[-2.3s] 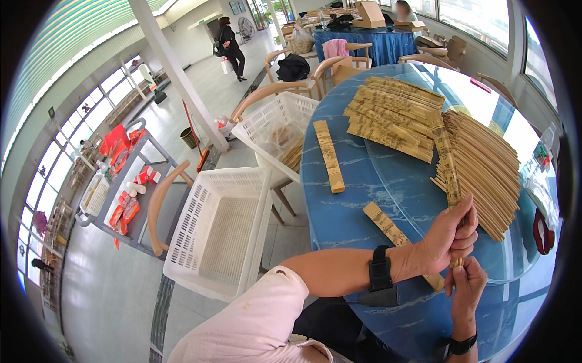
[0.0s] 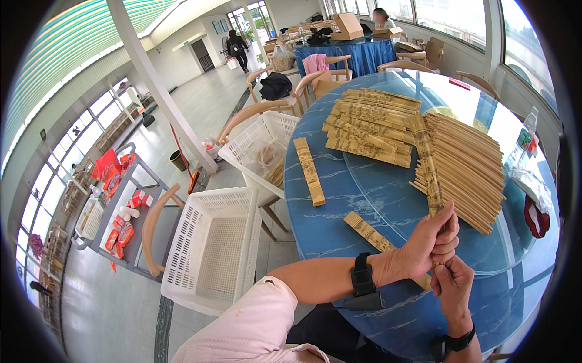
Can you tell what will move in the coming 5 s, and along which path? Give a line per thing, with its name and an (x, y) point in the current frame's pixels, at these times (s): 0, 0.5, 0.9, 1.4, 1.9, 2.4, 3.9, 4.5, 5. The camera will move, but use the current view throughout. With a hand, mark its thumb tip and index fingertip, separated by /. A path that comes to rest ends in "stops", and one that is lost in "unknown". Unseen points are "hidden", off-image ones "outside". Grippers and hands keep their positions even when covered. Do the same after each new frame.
printed tan paper chopstick sleeve: (432, 181) (429, 181) (429, 186) (439, 187) (443, 187) (444, 185) (442, 185) (426, 198) (442, 190)
left hand: (447, 199)/(449, 229) (446, 199)/(448, 229) (449, 202)/(458, 228) (463, 228)/(462, 227) (465, 231)/(462, 228) (465, 235)/(460, 226) (463, 231)/(459, 224) (399, 146)/(396, 151) (463, 234)/(459, 232)
right hand: (440, 263)/(436, 270) (438, 264)/(435, 270) (448, 257)/(441, 267) (460, 246)/(453, 261) (463, 245)/(457, 259) (461, 247)/(458, 261) (459, 249)/(459, 261) (451, 251)/(452, 262) (461, 249)/(458, 261)

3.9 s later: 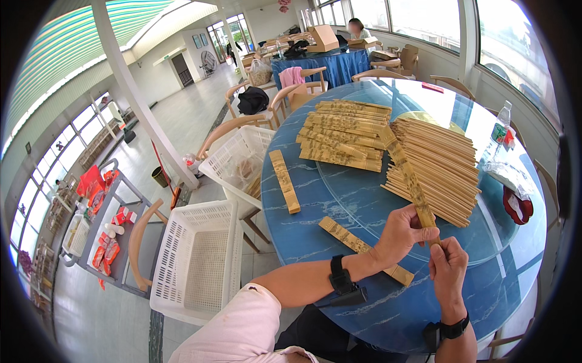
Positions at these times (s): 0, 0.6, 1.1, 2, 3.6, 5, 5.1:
printed tan paper chopstick sleeve: (412, 184) (396, 198) (412, 190) hidden hidden hidden hidden
pair of wooden chopsticks: hidden hidden hidden hidden (422, 229) (422, 217) (422, 217)
left hand: (437, 226)/(432, 220) (367, 152)/(364, 156) (436, 229)/(433, 228) (356, 166)/(354, 163) (389, 213)/(393, 207) (401, 197)/(402, 198) (402, 197)/(403, 198)
right hand: (435, 243)/(436, 255) (428, 246)/(430, 256) (437, 243)/(436, 254) (437, 241)/(430, 249) (456, 233)/(459, 230) (443, 241)/(446, 241) (443, 241)/(446, 241)

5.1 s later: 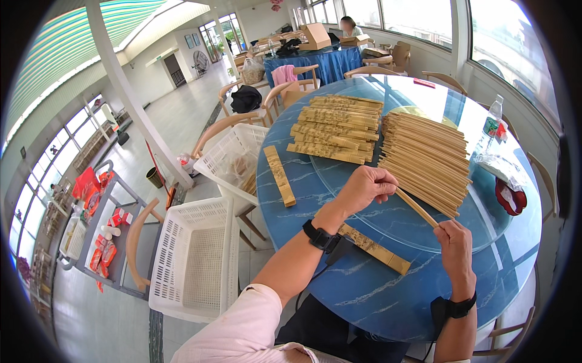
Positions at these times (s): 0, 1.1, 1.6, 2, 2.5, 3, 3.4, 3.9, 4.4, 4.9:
printed tan paper chopstick sleeve: (369, 246) (369, 246) (376, 253) (378, 249) (408, 226) (395, 199) (368, 172) (371, 173) (377, 170) (387, 172)
pair of wooden chopsticks: (416, 207) (448, 211) (444, 209) (439, 211) (447, 213) (439, 208) (429, 219) (429, 220) (421, 222) (418, 222)
left hand: (395, 188)/(396, 189) (387, 263)/(396, 249) (373, 262)/(385, 248) (380, 261)/(390, 247) (412, 242)/(414, 227) (411, 213)/(414, 220) (386, 185)/(391, 176) (390, 191)/(393, 180) (392, 189)/(394, 183) (410, 210)/(409, 206)
right hand: (437, 230)/(440, 231) (454, 222)/(458, 226) (446, 219)/(451, 224) (435, 224)/(441, 228) (430, 234)/(434, 229) (433, 225)/(438, 221) (431, 233)/(439, 232) (433, 232)/(439, 231) (429, 233)/(429, 235) (428, 231)/(424, 247)

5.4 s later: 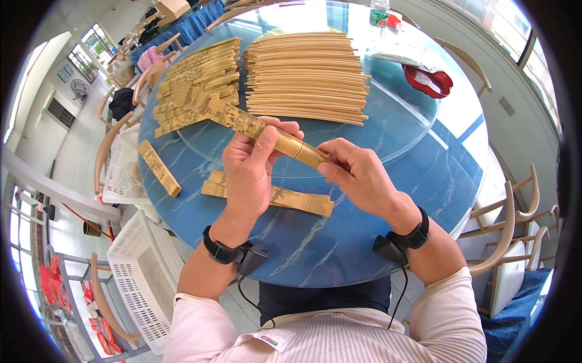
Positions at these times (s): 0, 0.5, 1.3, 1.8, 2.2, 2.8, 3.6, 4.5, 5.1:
printed tan paper chopstick sleeve: (246, 124) (205, 121) (250, 122) (254, 126) (257, 128) (251, 116) (178, 101) hidden hidden
pair of wooden chopsticks: (321, 156) (293, 143) (311, 164) (310, 164) (313, 166) hidden hidden hidden hidden
pair of wooden chopsticks: hidden hidden hidden hidden hidden hidden hidden (313, 119) (330, 123)
left hand: (269, 127)/(278, 118) (206, 114)/(214, 107) (272, 130)/(278, 126) (270, 131)/(277, 127) (280, 137)/(288, 133) (301, 140)/(304, 133) (204, 96)/(204, 95) (207, 114)/(204, 115) (274, 129)/(275, 120)
right hand: (321, 165)/(322, 157) (333, 155)/(331, 157) (319, 172)/(313, 171) (318, 166)/(315, 167) (318, 166)/(318, 170) (328, 158)/(324, 163) (312, 175)/(319, 174) (306, 175)/(318, 176) (304, 179)/(315, 181)

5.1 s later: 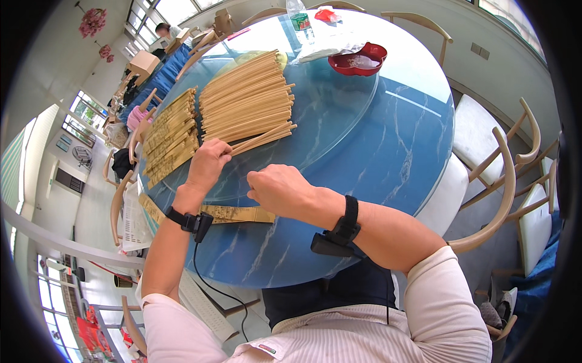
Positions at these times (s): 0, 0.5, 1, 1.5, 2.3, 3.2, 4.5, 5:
printed tan paper chopstick sleeve: (232, 214) (232, 214) (232, 214) (232, 214) (237, 213) (230, 177) (202, 155) (199, 153)
pair of wooden chopsticks: (261, 141) (258, 147) (282, 153) (240, 168) (244, 143) (253, 151) (241, 155) (237, 152)
left hand: (229, 158)/(228, 151) (227, 164)/(222, 161) (230, 175)/(225, 172) (197, 165)/(201, 161) (249, 225)/(248, 206) (238, 194)/(224, 176) (191, 162)/(189, 147) (187, 161)/(187, 148)
right hand: (253, 195)/(264, 193) (253, 197)/(264, 192) (246, 175)/(244, 164) (249, 168)/(259, 167) (247, 130)/(254, 156) (247, 167)/(257, 163) (261, 164)/(266, 159) (259, 157)/(264, 152)

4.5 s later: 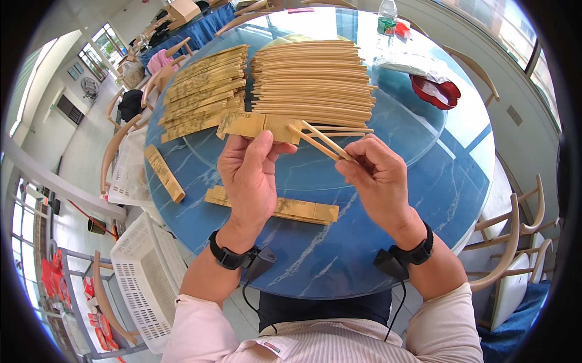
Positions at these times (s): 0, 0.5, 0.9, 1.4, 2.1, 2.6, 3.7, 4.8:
printed tan paper chopstick sleeve: (250, 124) (247, 122) (246, 121) (246, 122) (252, 122) (233, 126) (246, 124) (265, 123)
left hand: (260, 134)/(264, 113) (255, 131)/(260, 114) (255, 131)/(261, 115) (257, 132)/(261, 113) (256, 132)/(264, 118) (224, 128)/(237, 120) (258, 134)/(262, 122) (296, 144)/(300, 137)
right hand: (339, 164)/(348, 161) (344, 156)/(352, 153) (340, 162)/(349, 158) (342, 158)/(352, 156) (342, 151)/(345, 151) (326, 156)/(340, 153) (350, 154)/(355, 155) (335, 162)/(341, 156)

